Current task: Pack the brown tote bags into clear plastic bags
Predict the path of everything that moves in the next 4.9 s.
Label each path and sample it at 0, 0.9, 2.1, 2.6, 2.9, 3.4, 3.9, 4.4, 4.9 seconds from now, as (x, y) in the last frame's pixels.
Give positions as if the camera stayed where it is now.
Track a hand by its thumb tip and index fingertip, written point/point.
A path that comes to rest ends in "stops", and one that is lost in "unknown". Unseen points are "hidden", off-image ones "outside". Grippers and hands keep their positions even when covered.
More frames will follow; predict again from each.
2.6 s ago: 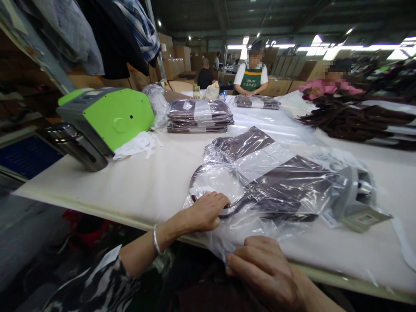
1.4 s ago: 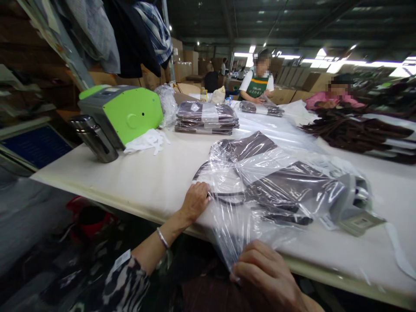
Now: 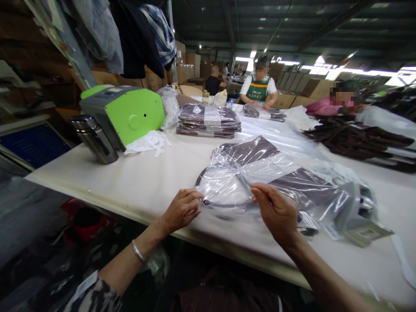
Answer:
brown tote bag bundle in clear plastic bag: (263, 180) (266, 176) (260, 180) (250, 179) (252, 178) (251, 180) (255, 184) stops
left hand: (200, 209)/(199, 212) (209, 185)/(210, 184) (238, 174)/(236, 177) stops
right hand: (254, 190)/(250, 187) (244, 174)/(243, 174) (244, 174)/(246, 175) outside (380, 211)/(375, 219) (387, 230)/(398, 241) (369, 250)/(380, 259) (242, 178)/(246, 180) (245, 173)/(246, 174)

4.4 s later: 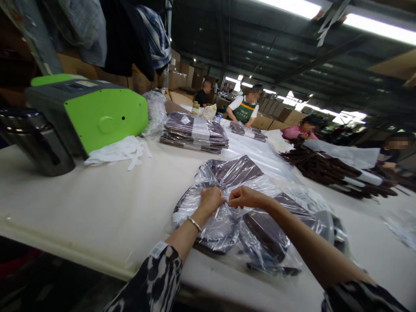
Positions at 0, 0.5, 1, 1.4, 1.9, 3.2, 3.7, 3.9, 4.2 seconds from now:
brown tote bag bundle in clear plastic bag: (242, 211) (241, 207) (244, 209) (244, 209) (243, 209) (237, 204) (245, 207) stops
right hand: (229, 205)/(233, 207) (231, 197)/(233, 197) (227, 199)/(228, 200) (229, 199)/(229, 197) (231, 200)/(232, 197) (360, 253)/(353, 261) unknown

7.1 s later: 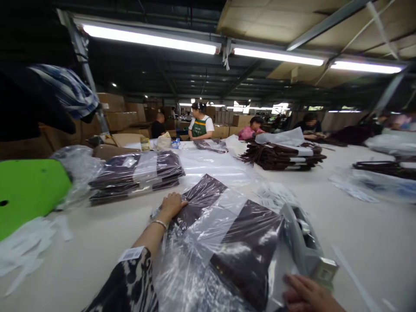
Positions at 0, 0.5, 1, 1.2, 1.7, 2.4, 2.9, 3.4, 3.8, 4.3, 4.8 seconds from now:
brown tote bag bundle in clear plastic bag: (214, 243) (192, 262) (194, 282) (192, 297) (186, 293) (186, 294) (186, 291) (180, 288) (172, 295) (168, 299) (175, 295)
left hand: (186, 201)/(180, 199) (200, 206)/(200, 200) outside outside outside outside outside outside outside outside outside
right hand: (282, 274)/(284, 282) outside outside outside outside outside outside outside outside outside outside

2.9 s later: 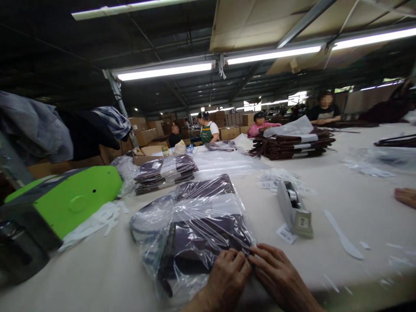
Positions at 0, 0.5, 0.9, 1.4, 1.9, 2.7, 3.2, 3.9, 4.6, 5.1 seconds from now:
brown tote bag bundle in clear plastic bag: (198, 228) (195, 226) (189, 224) (187, 223) (191, 222) (192, 220) (191, 221) (187, 223) (186, 221) (186, 220)
left hand: (251, 271)/(249, 266) (244, 259)/(246, 257) (239, 255)/(245, 250) (252, 292)/(251, 299) (236, 241)/(240, 250) (237, 243)/(240, 242) (239, 241)/(240, 244) (237, 245)/(234, 244) (241, 240)/(237, 241) (241, 240)/(239, 241)
right hand: (259, 271)/(249, 260) (259, 247)/(262, 247) (247, 240)/(250, 250) (242, 241)/(250, 240) (243, 245)/(250, 239) (241, 249)/(248, 236) (246, 239)/(252, 231) (306, 203)/(309, 206) (308, 218)/(317, 225) (242, 236)/(247, 235)

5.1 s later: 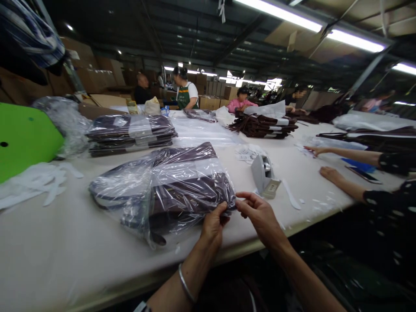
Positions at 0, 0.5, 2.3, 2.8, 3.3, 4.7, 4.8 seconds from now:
brown tote bag bundle in clear plastic bag: (169, 186) (166, 188) (154, 214) (147, 215) (188, 194) (187, 182) (188, 182)
right hand: (236, 200)/(236, 199) (233, 204)/(240, 209) (173, 254)/(168, 243) (219, 231)/(221, 225) unknown

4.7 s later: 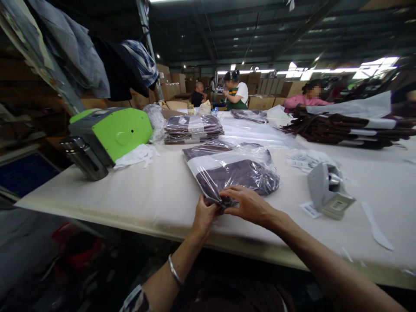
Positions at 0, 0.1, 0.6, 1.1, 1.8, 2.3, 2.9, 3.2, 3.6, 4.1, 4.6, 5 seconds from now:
brown tote bag bundle in clear plastic bag: (231, 170) (231, 170) (231, 168) (232, 168) (233, 168) (227, 167) (226, 167) (222, 169) stops
left hand: (224, 201)/(214, 192) (223, 199)/(214, 193) (225, 202)/(222, 202) (226, 201)/(223, 200) (230, 196)/(228, 197) (232, 198)/(231, 199) (232, 198)/(229, 199) (227, 196)/(224, 193) (226, 197)/(224, 193) (226, 198)/(225, 194) (227, 198)/(226, 196) (226, 198)/(225, 198)
right hand: (226, 209)/(218, 196) (224, 205)/(219, 199) (222, 201)/(222, 203) (227, 203)/(222, 201) (242, 198)/(236, 204) (234, 197)/(234, 197) (234, 197)/(235, 198) (330, 178)/(328, 185) (340, 181)/(348, 181) unknown

